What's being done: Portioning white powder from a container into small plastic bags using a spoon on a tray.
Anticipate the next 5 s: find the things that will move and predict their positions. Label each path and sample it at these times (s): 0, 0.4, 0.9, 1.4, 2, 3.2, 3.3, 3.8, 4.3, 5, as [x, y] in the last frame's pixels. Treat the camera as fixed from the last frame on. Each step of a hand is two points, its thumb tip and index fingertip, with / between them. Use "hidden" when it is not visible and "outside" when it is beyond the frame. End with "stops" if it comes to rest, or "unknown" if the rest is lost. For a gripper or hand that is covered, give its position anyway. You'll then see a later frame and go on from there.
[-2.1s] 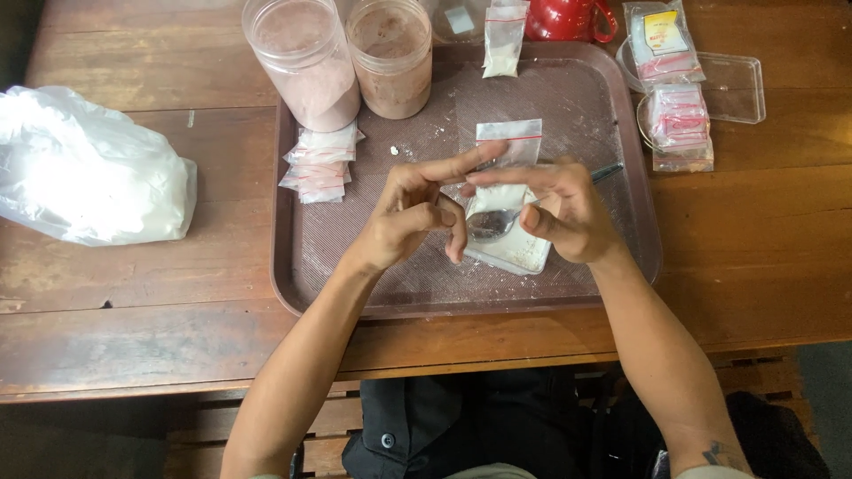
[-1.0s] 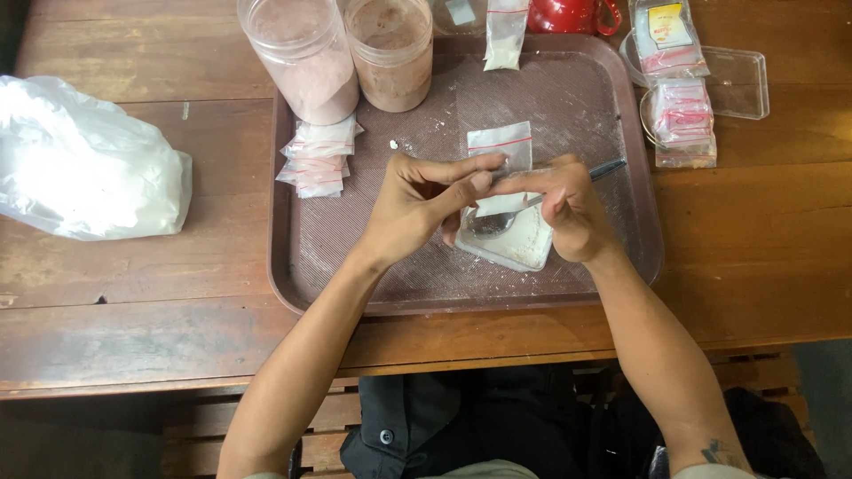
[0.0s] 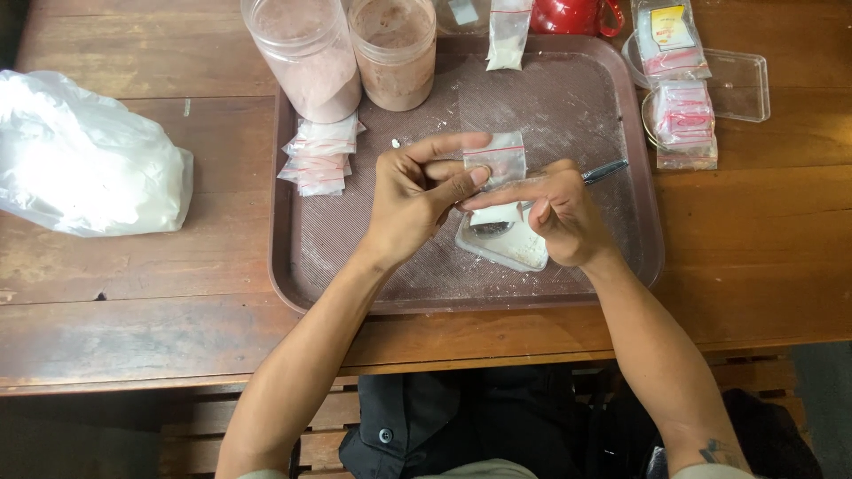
small zip bag of white powder: [495, 177] [491, 176] [496, 179] [491, 163] [492, 166] [489, 171] [488, 169] [483, 150] [511, 119] [502, 126]
left hand: [485, 173]/[486, 140] [472, 167]/[445, 148] [479, 171]/[446, 150] [476, 166]/[439, 142] [480, 168]/[443, 145] [469, 165]/[439, 153] [467, 163]/[437, 154] [459, 149]/[443, 145] [490, 167]/[473, 154] [488, 165]/[485, 134]
right hand: [550, 214]/[475, 212] [545, 210]/[467, 209] [559, 212]/[481, 213] [574, 199]/[482, 192] [567, 199]/[483, 197] [562, 203]/[486, 206] [563, 199]/[482, 204] [504, 195]/[493, 168] [509, 170]/[521, 117] [515, 168]/[518, 125]

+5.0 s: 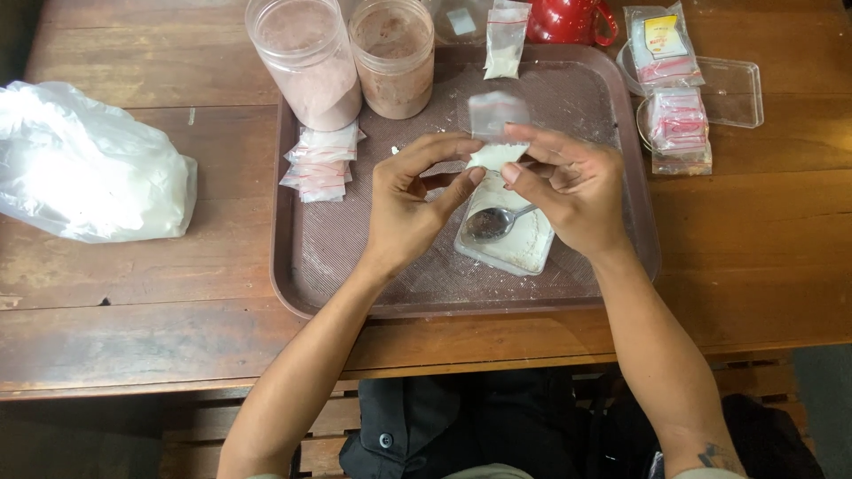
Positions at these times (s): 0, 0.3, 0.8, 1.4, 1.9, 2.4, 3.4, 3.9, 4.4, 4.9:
small zip bag of white powder: [498, 133] [495, 137] [490, 133] [470, 119] [491, 127] [499, 140] [630, 51] [547, 80] [508, 57] [503, 54]
left hand: [484, 170]/[481, 141] [490, 176]/[488, 139] [488, 183]/[481, 126] [473, 170]/[456, 110] [491, 180]/[485, 123] [491, 183]/[494, 133] [467, 162]/[480, 152] [465, 163]/[479, 156] [464, 162]/[478, 159] [470, 167]/[480, 162]
right hand: [511, 173]/[513, 132] [510, 174]/[512, 144] [511, 176]/[514, 141] [532, 156]/[526, 129] [512, 170]/[516, 145] [506, 167]/[508, 153] [621, 70]/[636, 57] [555, 92]/[558, 77] [518, 81]/[525, 46] [502, 88]/[524, 59]

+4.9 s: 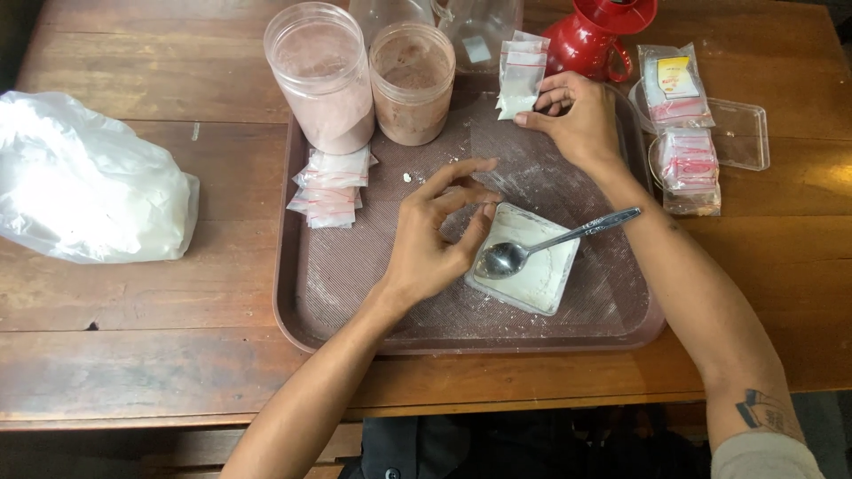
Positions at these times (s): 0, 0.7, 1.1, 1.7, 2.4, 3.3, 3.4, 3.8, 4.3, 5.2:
small zip bag of white powder: [520, 87] [522, 82] [499, 90] [522, 85] [529, 80] [523, 84] stops
left hand: [491, 207]/[502, 202] [490, 207]/[502, 186] [471, 192]/[478, 164] [535, 140]/[491, 89] [536, 119]/[522, 69] [484, 196]/[505, 140] [408, 189]/[434, 147] [326, 187]/[328, 163] [317, 177]/[321, 166] [306, 163]/[307, 163]
right hand: [517, 119]/[539, 92] [508, 111]/[535, 90] [516, 96]/[529, 84] [518, 105]/[531, 89] [516, 104]/[526, 79] [618, 112]/[618, 118] [652, 111]/[654, 115] [642, 124]/[652, 130] [639, 127]/[650, 135] [645, 131]/[652, 144]

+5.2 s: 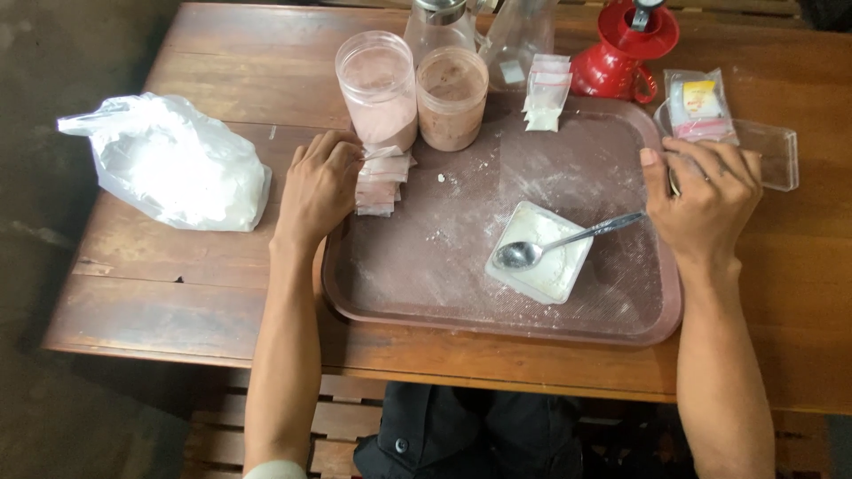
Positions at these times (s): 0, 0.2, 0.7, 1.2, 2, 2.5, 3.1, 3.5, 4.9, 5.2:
small empty clear zip bag: hidden hidden [541, 147] [550, 160] [558, 169] [555, 169] [554, 172] [557, 173] [535, 169] [532, 164]
left hand: [357, 162]/[358, 162] [349, 161]/[355, 156] [505, 147]/[504, 149] [511, 163]/[503, 167] [523, 168]/[513, 166] [528, 173]/[523, 171] [526, 174]/[523, 169] [519, 171]/[519, 168] stops
right hand: [653, 145]/[663, 158] [662, 143]/[668, 158] [580, 158]/[610, 135] [577, 168]/[578, 172] [577, 174]/[585, 179] [580, 173]/[579, 183] [583, 170]/[583, 173] [588, 172]/[592, 174] [564, 174]/[575, 176] [541, 191]/[566, 180]

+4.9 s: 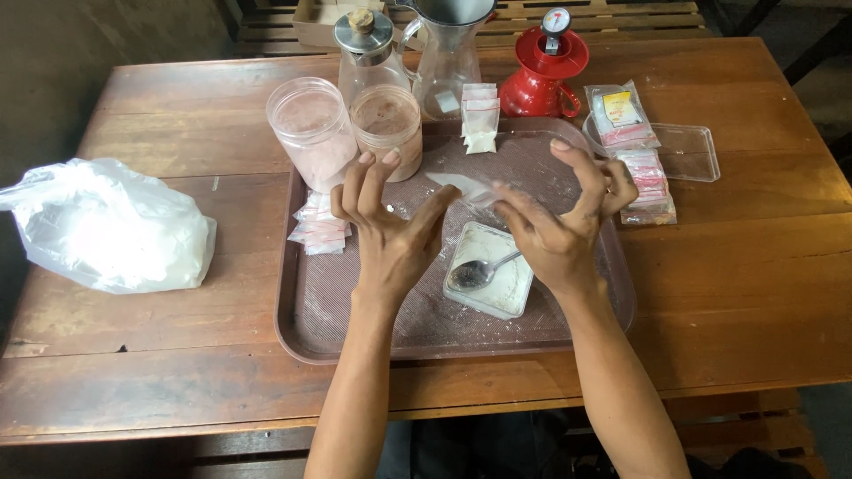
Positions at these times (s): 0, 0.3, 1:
small empty clear zip bag: [463, 189] [460, 185] [471, 214]
left hand: [451, 191]/[446, 191] [449, 192]/[447, 191] [474, 212]/[481, 211]
right hand: [492, 191]/[500, 192] [474, 209]/[493, 196] [464, 228]/[490, 211]

